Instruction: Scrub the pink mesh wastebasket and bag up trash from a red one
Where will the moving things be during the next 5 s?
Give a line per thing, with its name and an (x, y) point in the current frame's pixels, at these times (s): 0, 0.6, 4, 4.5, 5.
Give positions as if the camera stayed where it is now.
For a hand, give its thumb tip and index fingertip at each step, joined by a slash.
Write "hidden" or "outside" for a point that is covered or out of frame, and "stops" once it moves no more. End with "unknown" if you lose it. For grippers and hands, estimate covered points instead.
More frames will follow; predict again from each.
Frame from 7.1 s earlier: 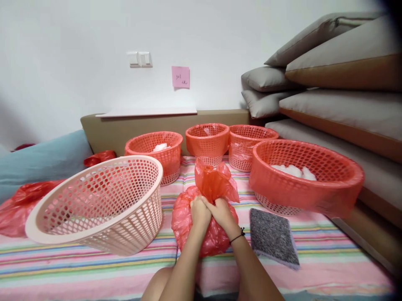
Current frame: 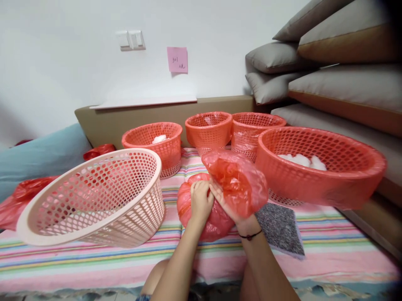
filled red plastic trash bag: (212, 207) (207, 208) (207, 213) stops
left hand: (211, 189)/(215, 192) (205, 186)/(208, 190) (208, 190)/(211, 191) (206, 189)/(204, 182) (219, 198)/(215, 180)

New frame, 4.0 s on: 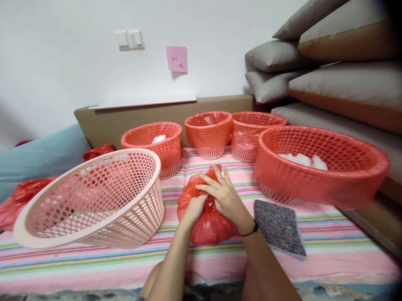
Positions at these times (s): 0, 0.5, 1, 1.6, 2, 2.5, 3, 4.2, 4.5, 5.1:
left hand: (208, 190)/(211, 192) (206, 189)/(204, 182) (219, 199)/(215, 180) (214, 194)/(215, 184) (219, 194)/(219, 188) (206, 185)/(205, 188) (200, 191)/(205, 189) (202, 195)/(206, 186) (202, 197)/(208, 184) (213, 198)/(210, 185)
right hand: (219, 194)/(195, 185) (196, 207)/(178, 209) (212, 208)/(191, 192) (221, 194)/(213, 185) (216, 193)/(214, 197) (211, 194)/(208, 184) (215, 186)/(214, 187) (213, 198)/(211, 197) (212, 200)/(211, 184) (214, 198)/(211, 190)

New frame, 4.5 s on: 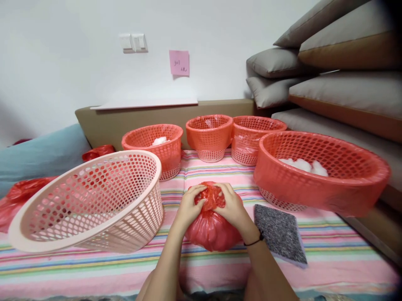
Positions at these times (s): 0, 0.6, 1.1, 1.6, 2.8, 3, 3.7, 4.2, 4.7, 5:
left hand: (202, 201)/(209, 188) (214, 203)/(210, 189) (201, 202)/(210, 191) (202, 196)/(208, 190) (203, 198)/(209, 197) (205, 198)/(210, 200) (213, 201)/(218, 207) (201, 198)/(207, 198) (204, 198)/(212, 196) (208, 199)/(214, 196)
right hand: (213, 204)/(212, 188) (214, 202)/(211, 194) (211, 200)/(208, 188) (212, 194)/(210, 187) (216, 193)/(215, 188) (217, 194)/(215, 189) (215, 192)/(215, 191) (218, 194)/(218, 192) (215, 197)/(215, 192) (218, 198)/(218, 189)

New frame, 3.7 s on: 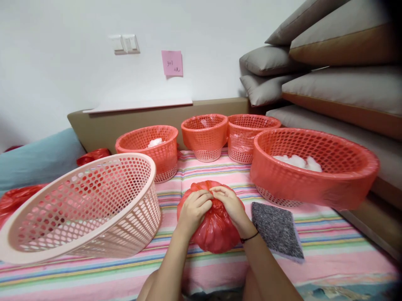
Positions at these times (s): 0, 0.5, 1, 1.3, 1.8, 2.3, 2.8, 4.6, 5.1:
filled red plastic trash bag: (211, 217) (212, 215) (211, 215) (211, 215) (210, 215) (209, 216) (209, 215) (214, 233) (245, 258)
left hand: (209, 201)/(214, 207) (197, 199)/(203, 198) (200, 199)/(209, 196) (205, 199)/(210, 196) (211, 198)/(217, 190) (218, 205)/(213, 192) (219, 211)/(210, 192) (211, 216)/(221, 207) (221, 230)/(238, 210)
right hand: (211, 193)/(211, 191) (214, 194)/(214, 193) (211, 197)/(212, 192) (214, 199)/(215, 189) (210, 200)/(213, 189) (230, 191)/(227, 188) (217, 200)/(222, 189) (254, 211)/(242, 202) unknown

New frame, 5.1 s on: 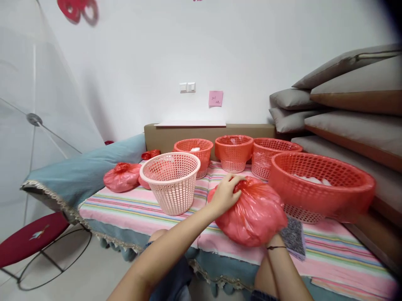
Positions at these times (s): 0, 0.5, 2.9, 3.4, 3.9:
filled red plastic trash bag: (249, 211) (205, 181) (138, 162) stops
pale pink mesh wastebasket: (171, 181) (171, 181) (174, 182) (215, 195) (231, 192)
left hand: (237, 190)/(247, 180) (188, 156)/(196, 143) (145, 165)/(144, 167) (182, 193)/(184, 185) (202, 193)/(203, 187)

